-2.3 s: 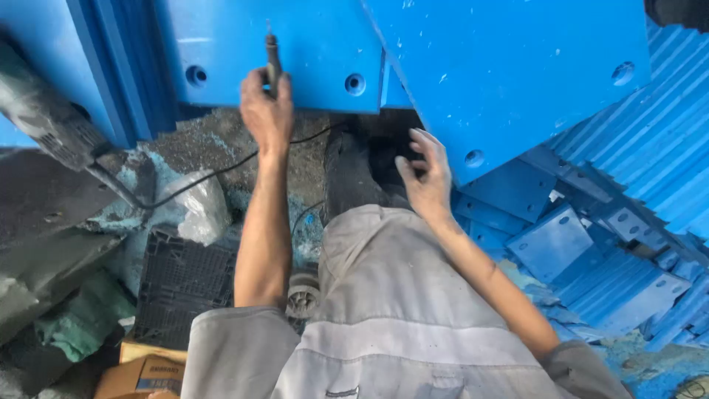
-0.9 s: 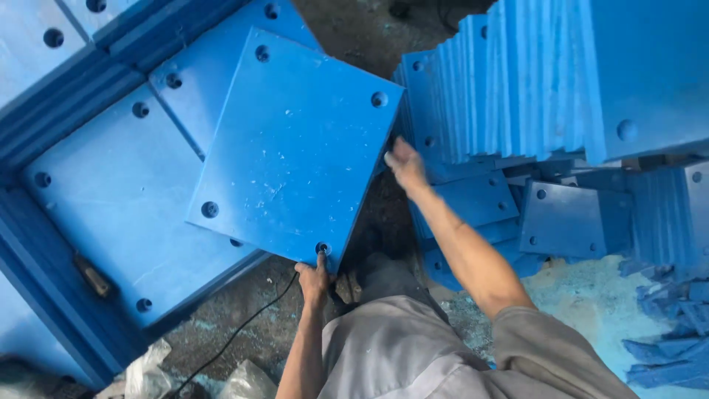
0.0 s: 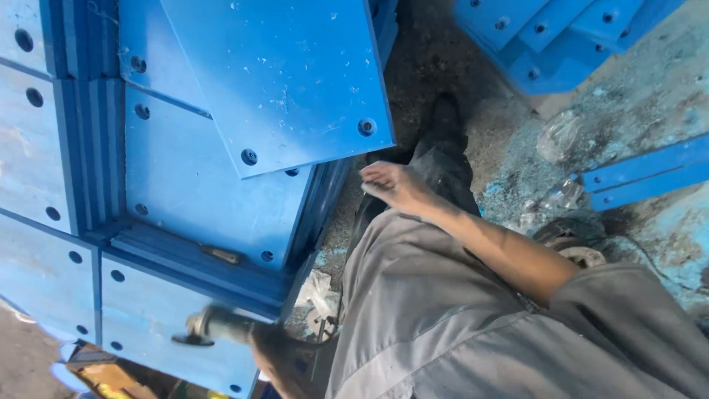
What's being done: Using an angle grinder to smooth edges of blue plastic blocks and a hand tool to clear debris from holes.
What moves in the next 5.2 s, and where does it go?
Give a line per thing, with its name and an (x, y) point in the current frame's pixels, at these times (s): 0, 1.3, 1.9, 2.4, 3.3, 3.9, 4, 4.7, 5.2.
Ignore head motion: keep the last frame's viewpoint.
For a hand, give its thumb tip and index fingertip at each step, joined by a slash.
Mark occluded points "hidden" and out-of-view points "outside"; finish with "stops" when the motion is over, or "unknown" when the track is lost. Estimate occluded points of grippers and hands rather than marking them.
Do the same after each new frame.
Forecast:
angle grinder: (227, 326) (552, 176) (479, 185) (419, 150) (396, 124) (381, 84) (359, 30) outside (404, 111)
blue plastic plate with four holes: (282, 61) (233, 63) (252, 81) (237, 78) stops
left hand: (257, 328)/(266, 327) (188, 129)/(159, 143) (220, 111)/(192, 137) (237, 89)/(198, 93) (242, 56)/(206, 48) (239, 51)/(202, 47) (238, 51)/(200, 46) (238, 34)/(201, 34) (234, 30)/(200, 30)
right hand: (365, 189)/(363, 174) (546, 179)/(535, 161) (474, 195)/(465, 187) (415, 159)/(410, 153) (390, 135)/(385, 121) (377, 89)/(369, 79) (352, 36)/(343, 29) outside (391, 109)/(385, 106)

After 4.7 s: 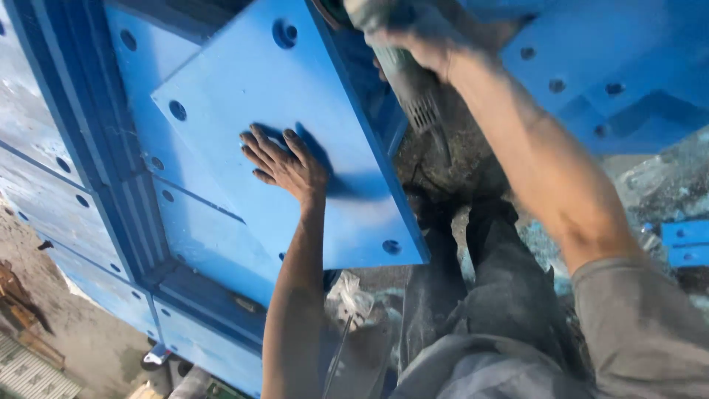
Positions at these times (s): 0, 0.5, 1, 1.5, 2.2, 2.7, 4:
angle grinder: (393, 50) (467, 233) (415, 84) (515, 327) (594, 349) (608, 340) (553, 280)
blue plastic plate with four holes: (286, 144) (286, 144) (286, 144) (286, 144) (286, 144) (381, 164) (265, 198)
left hand: (288, 130)/(252, 126) (283, 127)/(251, 120) (280, 136)/(249, 128) (272, 114)/(239, 99) (410, 266)/(399, 256) (285, 201)/(268, 203) (215, 254)/(221, 273)
right hand: (377, 56)/(373, 47) (450, 238)/(446, 209) (381, 61)/(385, 66) (502, 340)/(495, 316) (601, 363)/(572, 322) (627, 349)/(595, 324) (546, 293)/(535, 266)

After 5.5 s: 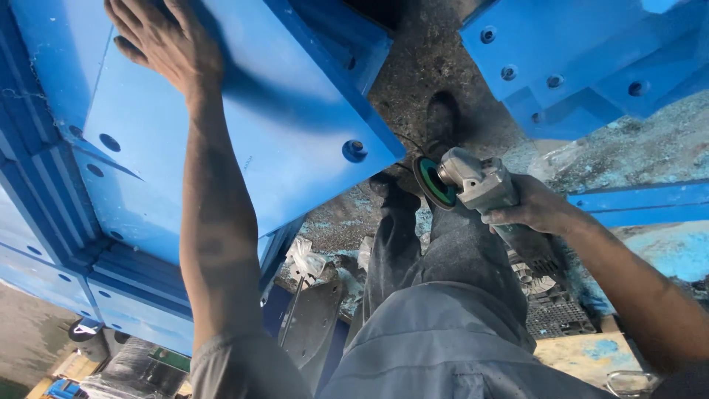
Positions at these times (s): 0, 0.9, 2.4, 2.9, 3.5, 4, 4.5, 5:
angle grinder: (498, 205) (421, 85) (503, 207) (460, 178) (419, 17) (486, 200) (488, 138) outside
left hand: (174, 1)/outside (210, 3)/outside outside (246, 5)/outside (243, 7)/outside (277, 4)/outside unknown
right hand: (489, 218)/(480, 195) (411, 94)/(400, 75) (493, 213)/(486, 197) (452, 208)/(465, 165) (395, 57)/outside (473, 227)/(480, 196) (472, 160)/(481, 121) (399, 42)/outside

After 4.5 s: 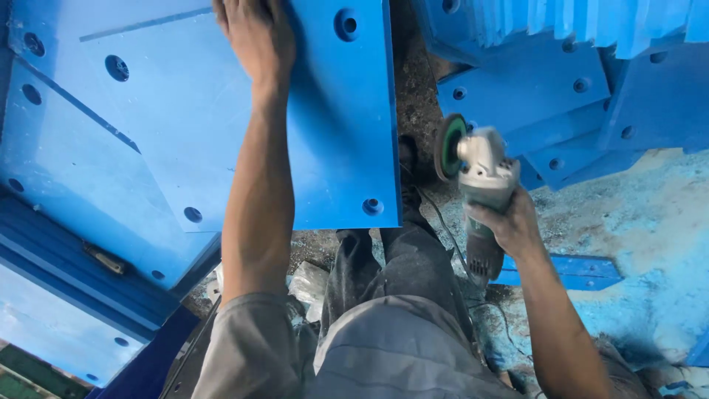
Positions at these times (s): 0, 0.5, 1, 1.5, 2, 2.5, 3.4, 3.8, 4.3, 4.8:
angle grinder: (485, 194) (452, 69) (502, 247) (526, 245) (480, 253) (422, 242) (320, 52) (318, 16) (413, 238) (346, 43)
blue plastic plate with four holes: (257, 120) (257, 120) (284, 138) (302, 146) (215, 168) (199, 105) stops
right hand: (471, 211)/(479, 179) (429, 99)/(446, 60) (491, 259)/(494, 234) (517, 248)/(516, 222) (471, 263)/(475, 240) (416, 257)/(418, 233) (309, 52)/(306, 41) (304, 31)/(306, 18) (403, 243)/(403, 227) (318, 52)/(330, 16)

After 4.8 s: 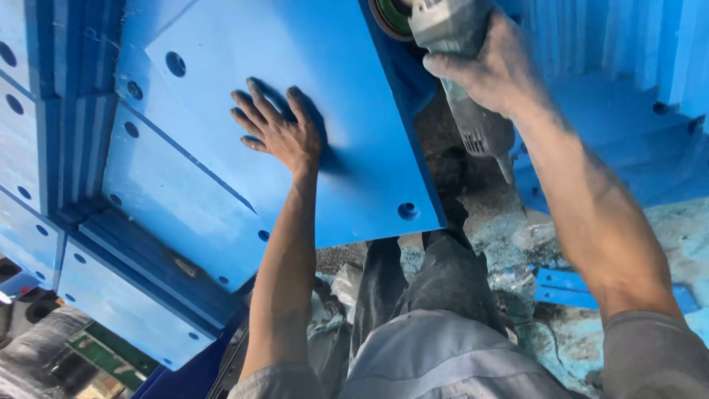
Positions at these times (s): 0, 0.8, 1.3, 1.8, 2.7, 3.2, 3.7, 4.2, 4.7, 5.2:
angle grinder: (463, 61) (505, 305) (564, 372) (539, 347) (548, 280) (572, 247) (567, 246) (430, 342) (233, 382) (182, 269)
blue plastic plate with four holes: (294, 116) (294, 116) (284, 160) (281, 199) (255, 109) (324, 115) (319, 173) (316, 182) stops
left hand: (291, 91)/(246, 81) (294, 89)/(250, 80) (447, 234)/(442, 227) (331, 336)/(324, 332) (226, 118)/(185, 107) (342, 16)/outside (363, 83)/(332, 57) (473, 382)/(440, 323) (307, 386)/(282, 335) (238, 279)/(212, 268)
right hand: (430, 72)/(444, 29) (486, 310)/(510, 268) (549, 345)/(563, 318) (542, 327)/(544, 296) (533, 288)/(543, 260) (549, 263)/(554, 243) (547, 254)/(548, 228) (465, 293)/(472, 252) (259, 337)/(267, 310) (338, 279)/(341, 262)

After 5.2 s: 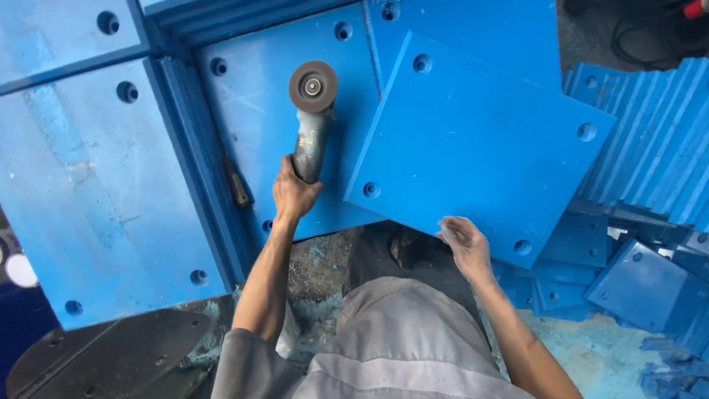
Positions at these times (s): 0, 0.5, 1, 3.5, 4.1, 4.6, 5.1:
angle grinder: (311, 133) (312, 111) (296, 79) stops
blue plastic plate with four holes: (479, 150) (473, 145) (454, 139) hidden hidden hidden hidden
blue plastic plate with a scuffed streak: (100, 194) (100, 194) (100, 194) (100, 194) (164, 155) (188, 186) (348, 175)
left hand: (321, 185)/(296, 160) (338, 150)/(301, 138) (360, 149)/(335, 142) (244, 165)/(219, 168) (267, 218)/(240, 206) (217, 281)/(232, 274) (285, 275)/(294, 266)
right hand: (445, 227)/(445, 219) (543, 206)/(562, 207) (544, 168)/(544, 172) (625, 179)/(637, 176) (299, 164)/(296, 149) (229, 106)/(245, 89) (471, 159)/(483, 158)

